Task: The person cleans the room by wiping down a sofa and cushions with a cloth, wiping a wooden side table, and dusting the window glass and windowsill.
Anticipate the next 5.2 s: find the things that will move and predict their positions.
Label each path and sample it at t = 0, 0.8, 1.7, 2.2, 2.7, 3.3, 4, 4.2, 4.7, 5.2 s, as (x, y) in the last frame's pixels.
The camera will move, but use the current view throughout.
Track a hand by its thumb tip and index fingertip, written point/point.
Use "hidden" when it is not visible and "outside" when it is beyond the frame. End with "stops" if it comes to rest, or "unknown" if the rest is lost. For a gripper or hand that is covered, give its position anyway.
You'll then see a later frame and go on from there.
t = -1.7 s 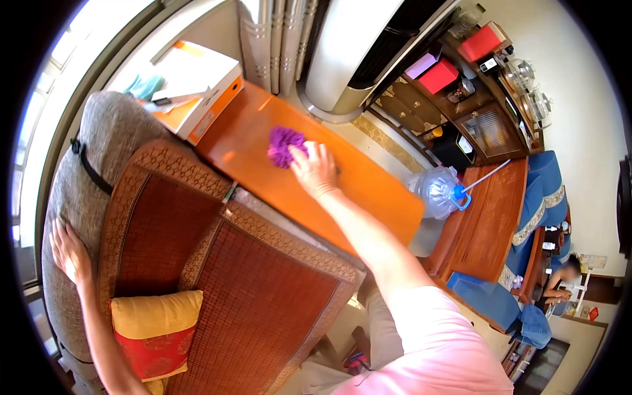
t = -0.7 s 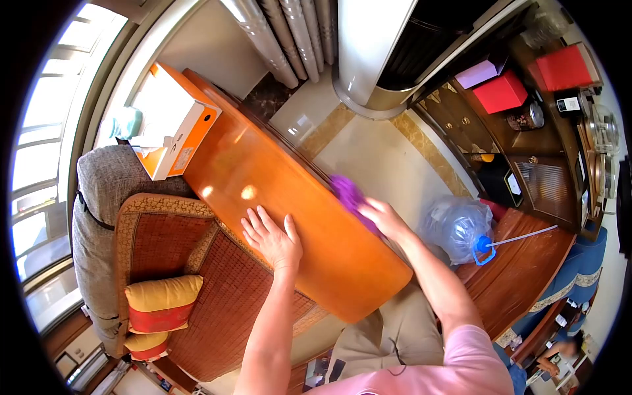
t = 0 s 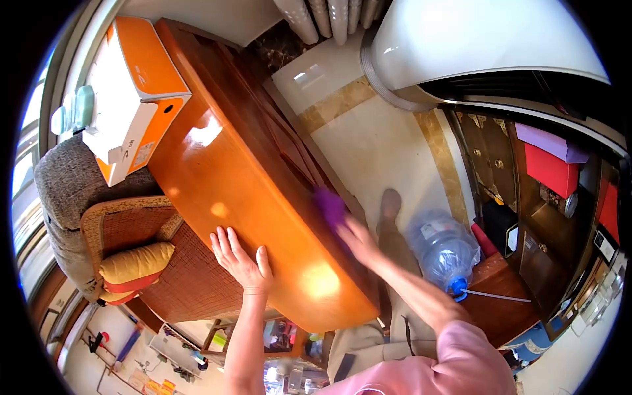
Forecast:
purple chenille dusting cloth: (331, 208) (366, 236) (317, 156) (342, 185) (253, 71) (228, 58) (313, 154) (329, 172) (304, 208) (300, 223)
left hand: (262, 247)/(228, 229) (262, 246)/(228, 230) (204, 178)/(179, 165) (205, 177)/(178, 170) (212, 182)/(180, 174) (210, 178)/(180, 168) (205, 175)/(182, 163) (207, 175)/(183, 164) (204, 177)/(179, 167) (197, 184)/(179, 173)
right hand: (339, 229)/(338, 217) (365, 235)/(363, 229) (323, 156)/(323, 154) (339, 176)/(340, 179) (262, 82)/(258, 73) (238, 71)/(239, 66) (316, 157)/(318, 152) (334, 180)/(335, 172) (306, 217)/(304, 201) (303, 228)/(292, 211)

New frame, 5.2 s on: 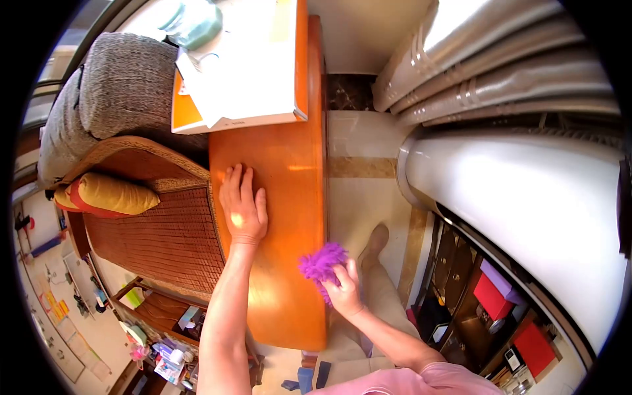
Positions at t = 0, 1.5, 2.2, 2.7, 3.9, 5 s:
purple chenille dusting cloth: (324, 266) outside outside (530, 29) outside (108, 40)
left hand: (260, 190)/(249, 170) (260, 193)/(249, 172) (63, 103)/(57, 93) (96, 58)/(100, 62) (97, 50)/(98, 54) (72, 89)/(58, 110)
right hand: (322, 269)/(324, 254) outside outside (539, 22)/(544, 24) outside (120, 31)/(109, 36)

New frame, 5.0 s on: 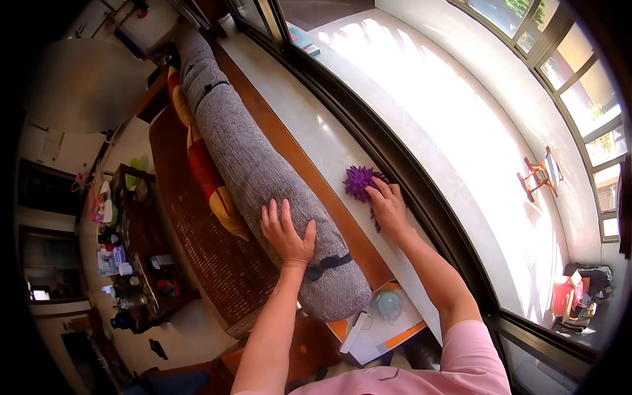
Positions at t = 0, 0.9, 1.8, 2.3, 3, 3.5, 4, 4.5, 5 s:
purple chenille dusting cloth: (363, 185) (338, 148) (440, 231) (472, 287) (492, 344) (506, 383) outside outside hidden
left hand: (313, 220)/(285, 200) (311, 220)/(286, 202) (309, 217)/(288, 201) (302, 212)/(283, 192) (262, 341)/(253, 327) (287, 330)/(281, 316) (382, 342)/(387, 329) (485, 371)/(496, 363) unknown
right hand: (375, 200)/(367, 187) (349, 167)/(344, 154) (445, 256)/(450, 239) (473, 306)/(479, 297) (495, 345)/(498, 346) (506, 383)/(502, 387) outside unknown

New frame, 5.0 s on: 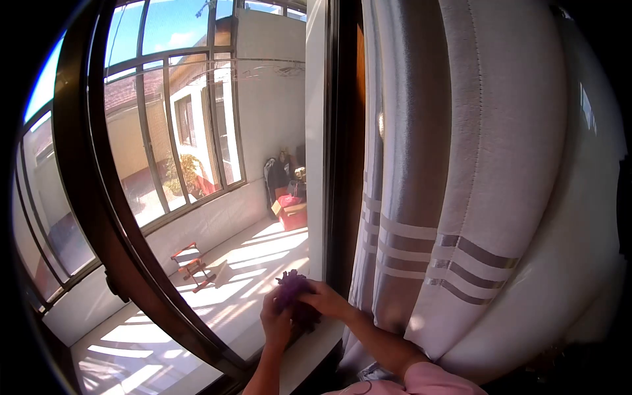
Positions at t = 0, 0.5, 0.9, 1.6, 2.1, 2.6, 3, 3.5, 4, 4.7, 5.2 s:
purple chenille dusting cloth: (295, 299) (230, 241) (176, 277) (132, 259) (135, 248) (149, 238) (183, 202) (188, 210) (191, 200) (307, 108) (258, 94)
silver-grey striped curtain: (449, 178) (449, 178) (338, 127) (394, 132) (380, 199) (380, 199) (431, 175) (313, 96) (400, 157) (412, 151) (410, 151)
left hand: (288, 303)/(280, 289) (232, 256)/(226, 250) (180, 289)/(172, 284) (139, 273)/(130, 265) (150, 253)/(122, 238) (155, 248)/(144, 227) (188, 218)/(182, 192) (191, 224)/(188, 204) (199, 209)/(195, 192) (309, 131)/(317, 113) (254, 106)/(260, 86)
right hand: (295, 297)/(289, 284) outside/(452, 392) (308, 268)/(366, 213) (344, 174)/(359, 161) (292, 292)/(293, 286) (358, 218)/(357, 208) (391, 222)/(452, 213) (342, 174)/(359, 151) (385, 184)/(414, 165) (392, 179)/(412, 164) (395, 183)/(414, 169)

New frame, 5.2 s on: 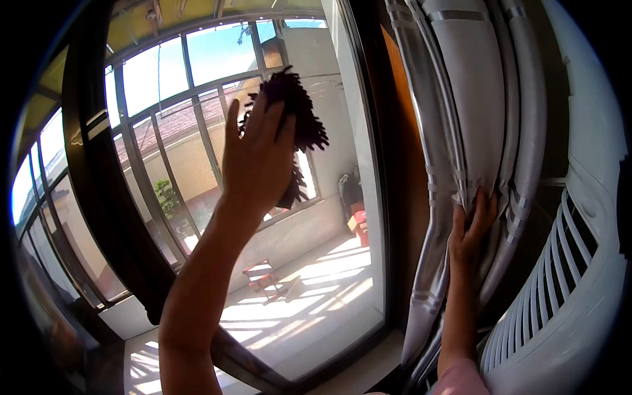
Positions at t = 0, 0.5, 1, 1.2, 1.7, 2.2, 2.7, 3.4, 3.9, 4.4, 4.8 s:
purple chenille dusting cloth: (284, 126) (331, 57) (180, 87) (206, 181) (182, 199) (265, 289) (339, 257) (271, 310) (126, 275) (113, 280) (137, 289)
silver-grey striped curtain: (474, 168) (462, 140) (462, 147) (457, 159) (440, 190) (475, 192) (457, 199) (430, 237) (445, 222) (444, 206) (420, 238)
left hand: (283, 140)/(285, 116) (350, 69)/(350, 46) (201, 45)/(195, 20) (226, 197)/(213, 154) (206, 197)/(182, 167) (280, 302)/(269, 274) (342, 276)/(341, 256) (279, 321)/(277, 307) (145, 284)/(125, 264) (130, 283)/(111, 268) (156, 300)/(136, 280)
right hand: (459, 207)/(480, 189) (440, 207)/(448, 193) (449, 198)/(459, 181) (450, 201)/(459, 184) (439, 244)/(441, 239) (429, 231)/(426, 222) (413, 233)/(408, 227) (368, 259)/(361, 254) (366, 266)/(361, 262) (358, 268)/(355, 267) (342, 279)/(343, 281)

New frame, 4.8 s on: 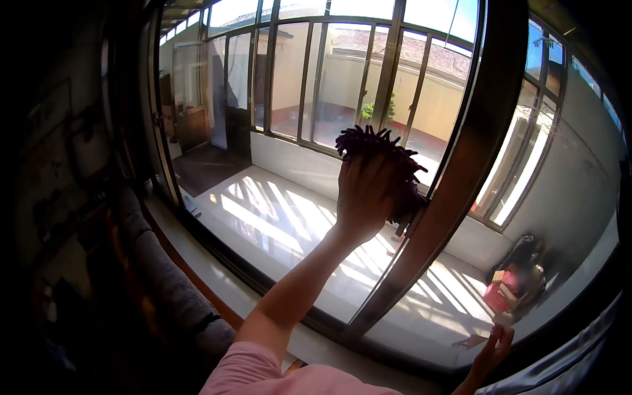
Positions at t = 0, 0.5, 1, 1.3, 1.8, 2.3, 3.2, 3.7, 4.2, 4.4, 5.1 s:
purple chenille dusting cloth: (383, 170) (319, 66) (342, 88) (418, 18) (295, 190) (323, 232) (295, 247) (356, 218) (331, 51) (413, 94) (279, 43)
left hand: (391, 195)/(393, 163) (346, 77)/(332, 50) (352, 98)/(348, 68) (436, 38)/(428, 0) (309, 197)/(301, 176) (345, 247)/(335, 225) (319, 253)/(302, 235) (370, 244)/(369, 218) (361, 55)/(359, 32) (434, 115)/(444, 88) (299, 30)/(296, 13)
right hand: (499, 327)/(496, 328) (482, 316)/(479, 326) (475, 318)/(473, 328) (475, 318)/(472, 328) (471, 296)/(475, 293) (408, 256)/(409, 246) (408, 260)/(403, 249) (403, 263)/(398, 253) (393, 261)/(389, 254) stops

